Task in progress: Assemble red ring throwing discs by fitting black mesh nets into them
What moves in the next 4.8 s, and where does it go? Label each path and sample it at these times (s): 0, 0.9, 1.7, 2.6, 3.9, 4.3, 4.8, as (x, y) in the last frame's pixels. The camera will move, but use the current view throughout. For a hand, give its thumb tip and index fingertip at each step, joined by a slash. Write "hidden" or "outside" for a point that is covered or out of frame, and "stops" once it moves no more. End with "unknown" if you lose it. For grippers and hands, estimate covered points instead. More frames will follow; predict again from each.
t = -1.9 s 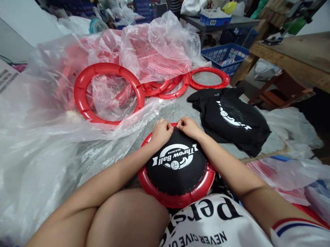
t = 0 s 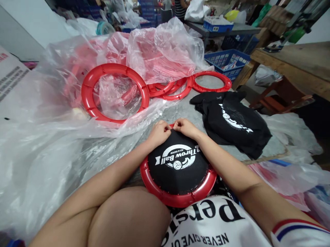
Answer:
left hand: (168, 130)/(171, 131) (167, 128)/(168, 130) (167, 129)/(167, 130) (167, 128)/(168, 130) (162, 132)/(164, 134) (162, 132)/(164, 133) (163, 135)/(165, 130)
right hand: (175, 129)/(175, 129) (175, 127)/(175, 129) (176, 128)/(176, 130) (175, 129)/(176, 130) (168, 130)/(168, 131) (167, 129)/(169, 131) (168, 134)/(168, 133)

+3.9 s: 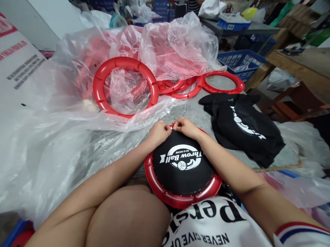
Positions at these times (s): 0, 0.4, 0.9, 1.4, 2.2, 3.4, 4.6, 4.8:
left hand: (168, 130)/(170, 132) (168, 130)/(170, 132) (170, 133)/(172, 129) (170, 131)/(172, 126) (166, 129)/(170, 123) (164, 134)/(165, 136) stops
right hand: (174, 129)/(175, 130) (174, 128)/(175, 130) (174, 133)/(174, 131) (173, 130)/(174, 130) (174, 128)/(174, 130) (169, 130)/(169, 132) stops

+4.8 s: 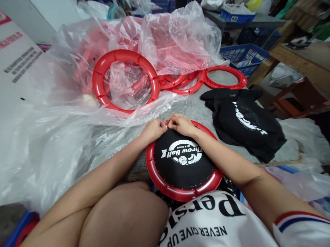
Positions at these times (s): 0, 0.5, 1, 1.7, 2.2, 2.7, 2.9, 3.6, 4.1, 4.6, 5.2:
red ring with black Throw Ball mesh: (184, 160) (184, 160) (184, 160) (184, 159) (184, 160) (185, 160) (186, 159) (186, 152) (185, 150) (182, 147) (184, 151)
red plastic ring: (126, 82) (126, 82) (126, 82) (126, 82) (126, 82) (126, 82) (126, 82) (125, 84) (133, 8) (209, 140) (189, 153)
left hand: (165, 128)/(165, 130) (164, 130)/(164, 133) (165, 129)/(164, 130) (164, 128)/(163, 130) (163, 129)/(162, 131) (165, 126)/(164, 128) (168, 129)/(169, 129) (154, 123)/(159, 121) (153, 124)/(158, 122) (153, 122)/(154, 119) (152, 122)/(154, 120)
right hand: (169, 126)/(170, 128) (167, 125)/(168, 127) (169, 126)/(170, 129) (168, 124)/(169, 127) (169, 124)/(170, 126) (170, 122)/(168, 122) (171, 120)/(169, 122) (154, 86)/(158, 87) (192, 32)/(193, 36) (240, 147)/(230, 133) (196, 185)/(190, 165)

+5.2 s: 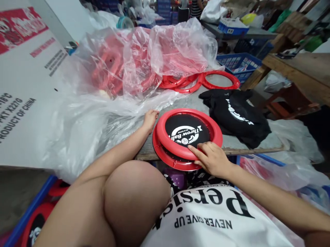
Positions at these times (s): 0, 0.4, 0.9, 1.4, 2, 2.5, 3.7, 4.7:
red ring with black Throw Ball mesh: (184, 141) (185, 140) (184, 139) (220, 130) (231, 182) (257, 203) (247, 196) outside
red plastic ring: (189, 132) (188, 139) (185, 138) (251, 119) (249, 186) (271, 197) (250, 184) hidden
left hand: (157, 114)/(159, 113) (158, 115)/(160, 114) (158, 116)/(160, 114) (202, 104)/(203, 102) (239, 168)/(215, 168) (246, 214)/(243, 182) (235, 220)/(238, 192) (289, 216)/(320, 193)
right hand: (194, 161)/(189, 147) (190, 174)/(185, 156) (194, 162)/(185, 153) (250, 127)/(238, 111) (250, 154)/(251, 142) (268, 177)/(272, 162) (276, 195)/(285, 184) outside

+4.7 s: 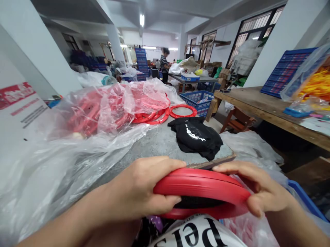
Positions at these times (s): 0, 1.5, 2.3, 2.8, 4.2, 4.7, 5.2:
red ring with black Throw Ball mesh: (202, 198) (172, 188) (171, 189) (174, 182) (184, 185) (185, 185) (185, 188)
red plastic ring: (202, 187) (180, 188) (178, 206) (185, 200) (189, 204) (187, 197) (187, 198)
left hand: (175, 193)/(190, 173) (171, 206)/(174, 166) (156, 197)/(164, 182) (157, 197)/(163, 177) unknown
right hand: (249, 220)/(214, 170) (193, 166)/(193, 141) (198, 184)/(197, 172) (208, 187)/(207, 175) (208, 193)/(205, 188) (201, 188)/(198, 179) (203, 187)/(201, 180)

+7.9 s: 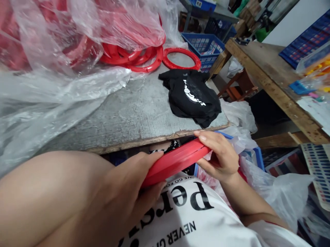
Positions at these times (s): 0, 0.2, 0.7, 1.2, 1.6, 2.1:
red ring with black Throw Ball mesh: (175, 159) (176, 153) (179, 149) (182, 149) (177, 147) (181, 144)
red plastic ring: (177, 167) (179, 160) (180, 151) (185, 150) (178, 147) (181, 144)
left hand: (158, 180)/(164, 158) (160, 174)/(164, 151) (180, 148)/(173, 120) (187, 105)/(179, 114) unknown
right hand: (194, 158)/(200, 139) (192, 154)/(196, 134) (196, 125)/(199, 99) (196, 113)/(196, 91) (186, 116)/(185, 104) (195, 114)/(196, 104)

